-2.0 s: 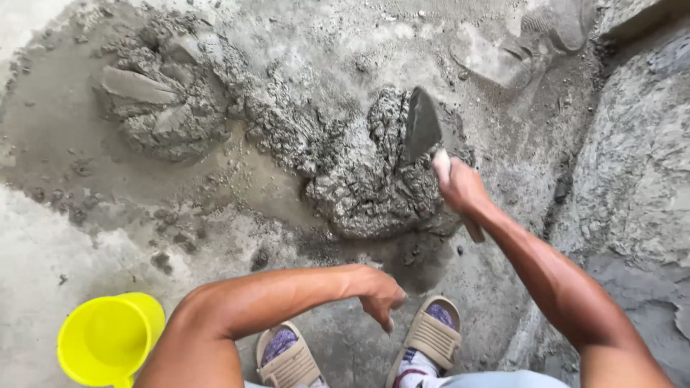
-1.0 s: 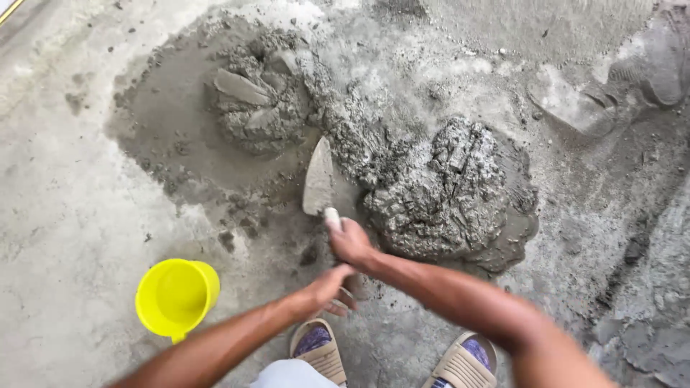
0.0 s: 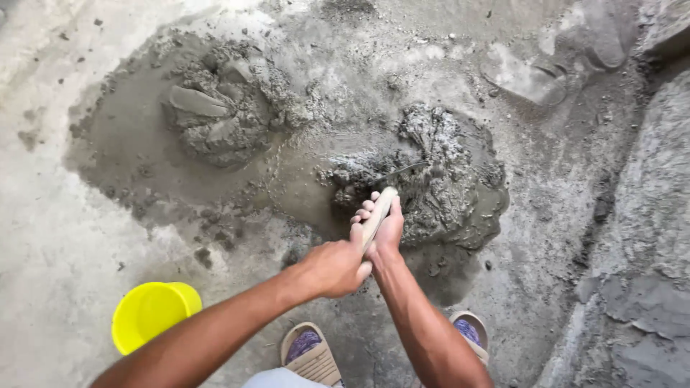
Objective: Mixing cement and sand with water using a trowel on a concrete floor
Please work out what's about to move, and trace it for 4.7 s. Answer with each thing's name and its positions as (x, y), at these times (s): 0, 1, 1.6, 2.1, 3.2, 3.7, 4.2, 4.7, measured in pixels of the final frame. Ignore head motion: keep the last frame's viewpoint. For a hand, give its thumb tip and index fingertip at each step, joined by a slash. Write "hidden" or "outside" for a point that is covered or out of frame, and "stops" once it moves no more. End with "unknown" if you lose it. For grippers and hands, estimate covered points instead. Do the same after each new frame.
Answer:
metal trowel with wooden handle: (388, 189) (436, 156) (423, 148) (421, 214) (364, 149) (387, 146) (400, 203) (388, 186)
left hand: (365, 266)/(347, 235) (338, 127)/(332, 126) (312, 123)/(308, 123) (311, 120)/(306, 121) (297, 126)/(289, 123) (289, 127)/(281, 127) (294, 135)/(286, 135) (288, 128)/(279, 128)
right hand: (394, 195)/(375, 195) (443, 177)/(454, 186) (444, 176)/(449, 181) (442, 233)/(455, 231) (383, 173)/(397, 176) (404, 165)/(416, 162) (426, 218)/(434, 228) (413, 201)/(428, 208)

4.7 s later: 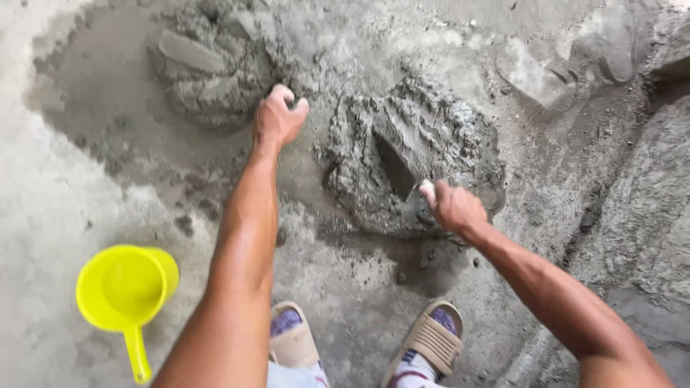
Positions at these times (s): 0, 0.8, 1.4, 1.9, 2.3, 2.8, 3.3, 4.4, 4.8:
metal trowel with wooden handle: (401, 174) (404, 157) (386, 151) (390, 145) (359, 173) (366, 183) (358, 168) (360, 164) (371, 172)
left hand: (303, 102)/(293, 101) (289, 102)/(276, 100) (276, 99)/(262, 101) (278, 106)/(268, 104) (277, 108)/(266, 106) (277, 111)/(264, 109) (275, 120)/(261, 118) (270, 117)/(259, 117) (270, 120)/(256, 120)
right hand: (425, 191)/(439, 200) (423, 177)/(437, 187) (410, 165)/(431, 177) (412, 160)/(428, 167) (383, 183)/(401, 183) (387, 193)/(403, 192) (385, 183)/(402, 185) (384, 179)/(402, 184) (387, 185)/(404, 188)

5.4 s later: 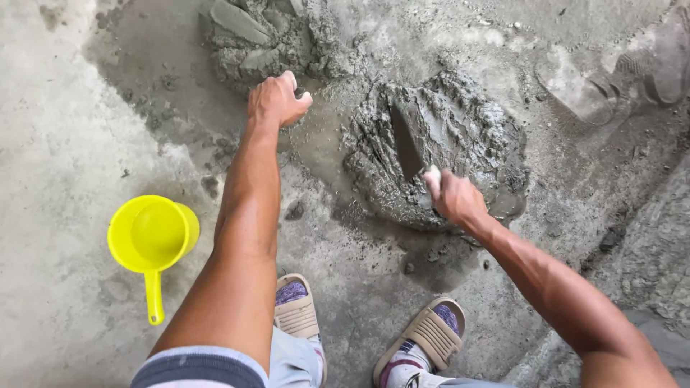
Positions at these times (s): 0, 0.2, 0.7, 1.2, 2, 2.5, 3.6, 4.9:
metal trowel with wooden handle: (412, 153) (402, 157) (411, 149) (396, 158) (326, 106) (360, 146) (371, 87) (473, 185)
left hand: (305, 97)/(293, 94) (309, 99)/(295, 96) (319, 99)/(305, 96) (387, 131)/(365, 156) (328, 156)/(317, 152) (374, 182)/(367, 183) (368, 134)/(350, 117) (476, 198)/(459, 219)
right hand: (423, 175)/(437, 187) (421, 176)/(435, 186) (427, 175)/(441, 189) (421, 162)/(415, 179) (437, 213)/(439, 198) (430, 223)/(430, 209) (446, 231)/(438, 210) (462, 207)/(443, 223)

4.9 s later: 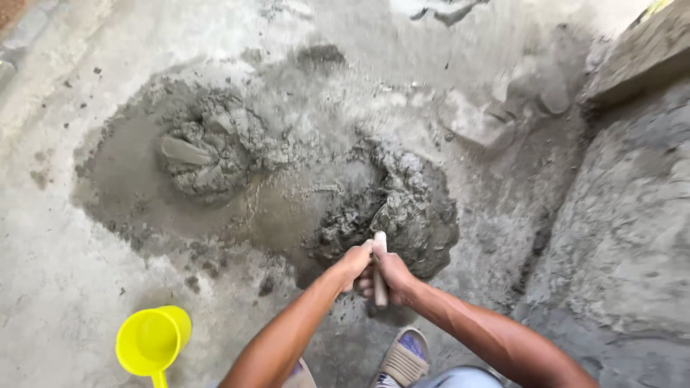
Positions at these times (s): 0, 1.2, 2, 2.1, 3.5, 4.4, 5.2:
metal trowel with wooden handle: (381, 224) (393, 205) (355, 188) (356, 191) (342, 170) (334, 207) (298, 252)
left hand: (378, 237)/(377, 254) (333, 306)/(323, 310) (344, 306)/(330, 310) (344, 306)/(331, 309) (343, 301)/(333, 298) (340, 297)/(330, 295) (346, 384)/(336, 378)
right hand: (376, 244)/(365, 260) (409, 244)/(419, 250) (368, 226)/(381, 234) (366, 223)/(379, 234) (361, 206)/(374, 214) (359, 238)/(374, 237) (333, 268)/(341, 288)

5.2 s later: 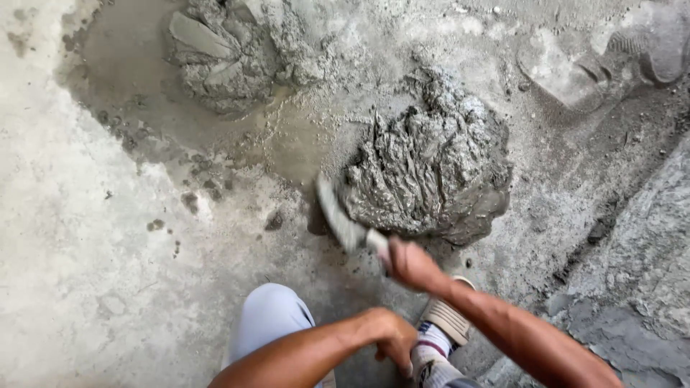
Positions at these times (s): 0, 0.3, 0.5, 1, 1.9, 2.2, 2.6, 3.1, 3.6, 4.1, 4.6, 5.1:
metal trowel with wooden handle: (345, 224) (381, 171) (410, 174) (403, 201) (367, 198) (378, 198) (384, 215) (383, 305) (410, 203) (444, 193) (429, 220) (391, 195)
left hand: (402, 375)/(387, 364) (399, 364)/(377, 351) (397, 352)/(371, 343) (405, 358)/(376, 347) (394, 356)/(375, 347) (402, 359)/(378, 349) (424, 293)/(420, 321) (419, 299)/(437, 309) (437, 211)/(442, 224) (460, 233)/(457, 241) (452, 259)/(450, 266) (432, 218)/(431, 226)
right hand: (385, 246)/(391, 267) (400, 210)/(398, 220) (435, 215)/(424, 232) (426, 240)/(430, 260) (388, 225)/(402, 246) (401, 232)/(408, 252) (419, 249)/(406, 260) (431, 312)/(427, 303) (444, 234)/(443, 224) (457, 240)/(448, 236) (463, 286)/(458, 273) (455, 254)/(445, 239)

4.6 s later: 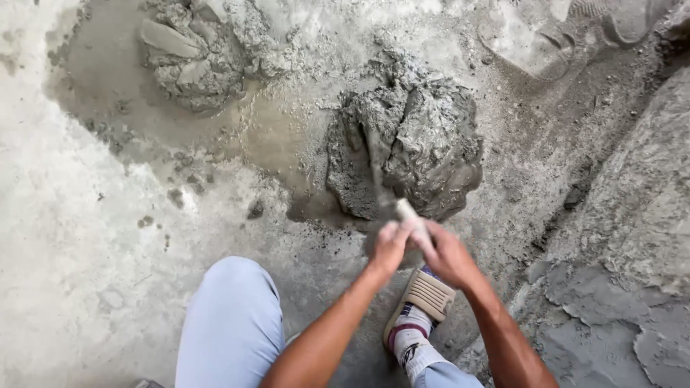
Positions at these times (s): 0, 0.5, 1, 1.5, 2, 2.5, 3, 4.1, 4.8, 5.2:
metal trowel with wooden handle: (383, 185) (353, 169) (298, 225) (360, 137) (220, 252) (329, 119) (202, 253) (360, 167) (327, 171) (317, 160)
left hand: (406, 219)/(409, 228) (396, 189)/(398, 198) (346, 225)/(344, 231) (396, 175)/(380, 178) (263, 234)/(276, 238) (365, 148)/(354, 151) (232, 231)/(246, 238) (366, 203)/(362, 214) (334, 196)/(337, 207) (324, 178)/(337, 193)
right hand: (415, 241)/(413, 232) (410, 216)/(402, 204) (361, 248)/(351, 239) (400, 198)/(396, 181) (278, 255)/(279, 256) (361, 173)/(356, 158) (249, 256)/(256, 258) (379, 241)/(372, 222) (349, 230)/(342, 215) (342, 220)/(334, 201)

